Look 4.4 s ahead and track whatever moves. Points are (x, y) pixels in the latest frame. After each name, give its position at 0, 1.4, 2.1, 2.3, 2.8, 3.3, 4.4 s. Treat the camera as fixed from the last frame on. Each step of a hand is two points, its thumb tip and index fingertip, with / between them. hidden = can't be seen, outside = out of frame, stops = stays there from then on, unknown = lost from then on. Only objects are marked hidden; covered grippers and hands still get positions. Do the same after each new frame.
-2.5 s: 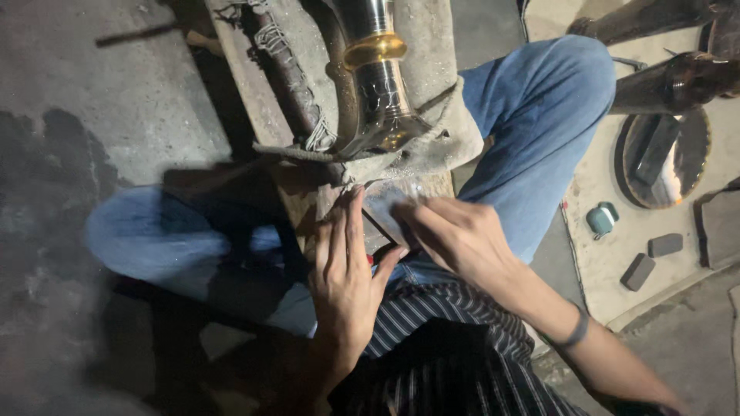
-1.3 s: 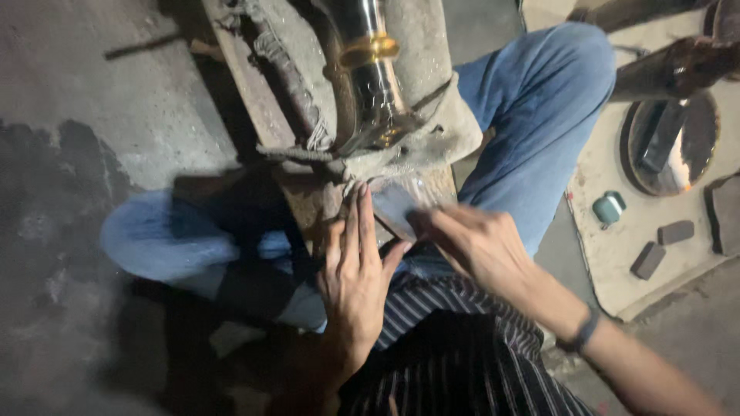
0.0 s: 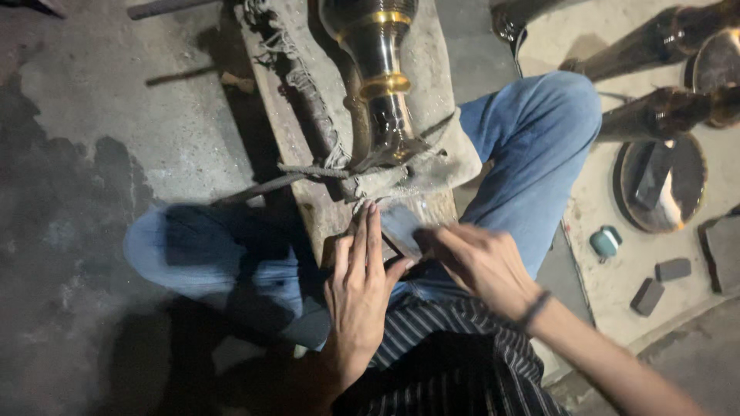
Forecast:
left hand: (412, 261)/(371, 204) (411, 262)/(372, 205) (411, 263)/(370, 207) (413, 260)/(365, 203) (410, 264)/(367, 205) (411, 262)/(367, 205) (369, 250)/(363, 223)
right hand: (435, 252)/(432, 231) (424, 255)/(417, 227) (416, 251)/(417, 226) (423, 250)/(415, 228) (418, 255)/(422, 233) (421, 251)/(416, 229) (453, 36)/(461, 35)

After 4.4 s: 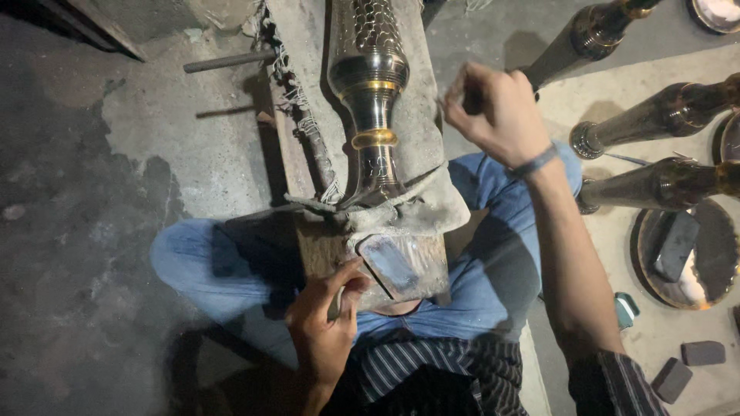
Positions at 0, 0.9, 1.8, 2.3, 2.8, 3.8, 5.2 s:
small dark metal tool bit: hidden (461, 257) hidden hidden hidden hidden (413, 278)
small red-handled tool: hidden (412, 265) hidden hidden hidden hidden (336, 264)
left hand: (358, 285)/(353, 259) (456, 272)/(442, 247) (482, 301)/(478, 278) (491, 317)/(485, 294) (484, 305)/(477, 279) (460, 297)/(460, 276) (366, 264)/(358, 246)
right hand: (450, 104)/(458, 103) (467, 258)/(482, 234) (491, 280)/(518, 252) (485, 284)/(515, 255) (491, 275)/(518, 258) (478, 281)/(517, 265) (429, 284)/(429, 271)

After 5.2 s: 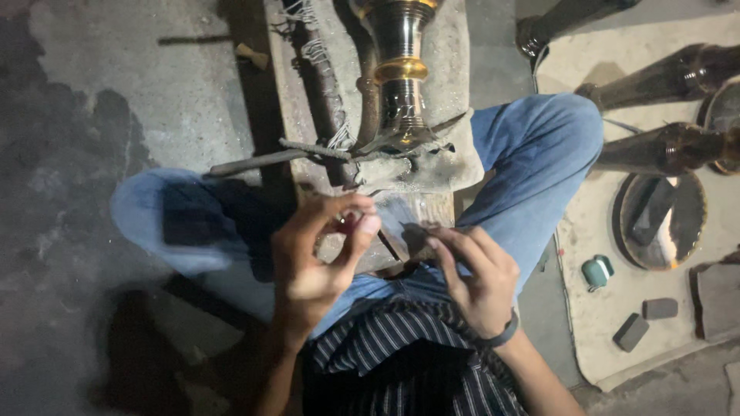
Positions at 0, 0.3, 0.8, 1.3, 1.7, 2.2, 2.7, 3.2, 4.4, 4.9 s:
small red-handled tool: (343, 217) (351, 240) (354, 245) (353, 244) (355, 244) (354, 244) (354, 244) (354, 244) hidden (367, 255)
left hand: (378, 218)/(370, 197) (378, 239)/(370, 205) (383, 240)/(369, 195) (382, 239)/(372, 199) (382, 238)/(374, 198) (381, 239)/(373, 198) (382, 238)/(374, 200) (379, 240)/(373, 199) (379, 237)/(371, 200) (401, 261)/(369, 195)
right hand: (438, 242)/(440, 229) (423, 240)/(425, 225) (423, 249)/(419, 224) (424, 249)/(419, 223) (424, 245)/(419, 222) (420, 237)/(420, 222) (424, 249)/(419, 223) (427, 240)/(428, 222) (423, 244)/(418, 222) (421, 248)/(417, 222)

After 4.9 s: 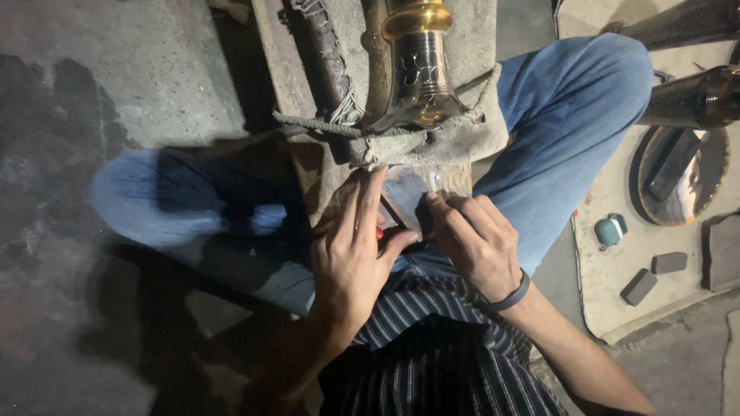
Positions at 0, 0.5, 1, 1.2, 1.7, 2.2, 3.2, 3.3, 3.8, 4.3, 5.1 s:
right hand: (435, 221)/(431, 194) (432, 229)/(427, 199) (438, 230)/(430, 196) (434, 241)/(430, 208) (439, 233)/(426, 198) (427, 235)/(424, 201) (428, 231)/(428, 196) (433, 226)/(431, 198) (429, 226)/(430, 194) (430, 224)/(430, 196) (426, 235)/(426, 195)

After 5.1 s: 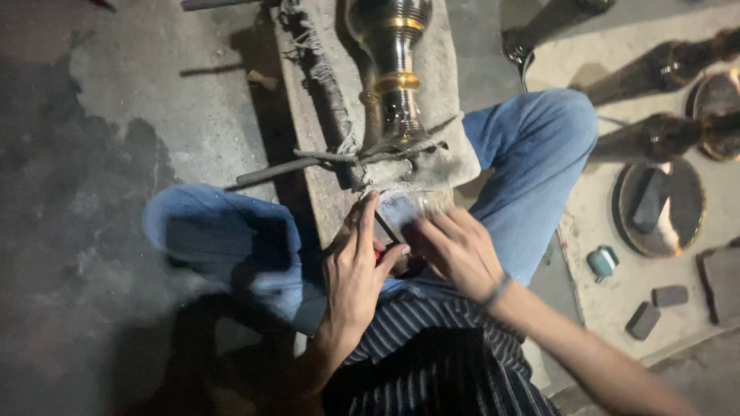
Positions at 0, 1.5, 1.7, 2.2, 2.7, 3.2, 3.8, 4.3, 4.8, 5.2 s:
small dark metal tool bit: hidden hidden (414, 235) (416, 234) (419, 233) (418, 233) (416, 233) (414, 233) (413, 234) (425, 157)
small red-handled tool: (377, 254) (376, 256) (377, 253) (375, 256) (375, 251) (375, 253) (376, 252) (374, 254) (375, 252) (364, 246)
left hand: (405, 249)/(373, 194) (404, 247)/(374, 190) (405, 248)/(373, 192) (403, 247)/(374, 191) (402, 247)/(373, 190) (406, 249)/(375, 192) (406, 249)/(373, 192) (403, 246)/(375, 191) (403, 247)/(372, 190) (363, 232)/(350, 205)
right hand: (418, 258)/(416, 222) (417, 255)/(417, 225) (420, 251)/(415, 222) (417, 249)/(414, 219) (427, 247)/(421, 217) (420, 248)/(419, 218) (421, 247)/(416, 217) (415, 251)/(417, 224) (414, 246)/(410, 217) (459, 212)/(465, 201)

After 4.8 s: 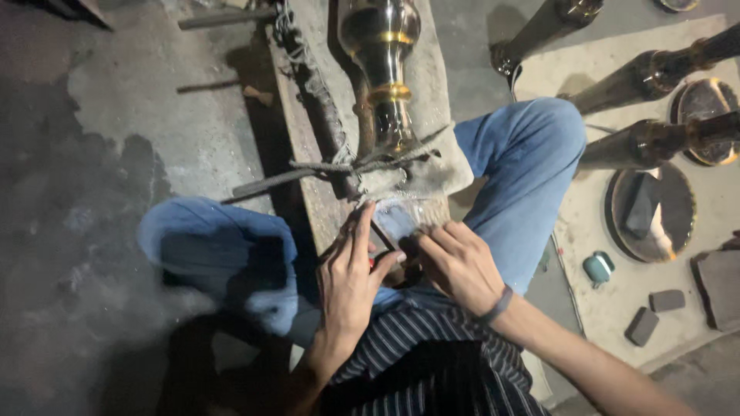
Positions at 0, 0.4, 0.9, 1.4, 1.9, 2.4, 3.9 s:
small dark metal tool bit: (409, 245) (419, 169) (433, 63) (468, 144) (522, 160) (546, 169) (418, 237)
small red-handled tool: (372, 263) (361, 258) (346, 250) (378, 174) hidden hidden hidden
left hand: (400, 258)/(368, 202) (360, 244)/(346, 217) (322, 247)/(331, 209) (364, 186)/(357, 147) (523, 158)/(533, 118) (551, 169)/(554, 126) (371, 236)/(372, 215)
right hand: (411, 257)/(406, 228) (455, 222)/(460, 211) (436, 74)/(442, 63) (473, 152)/(472, 131) (505, 197)/(505, 171) (524, 204)/(524, 184) (434, 242)/(433, 230)

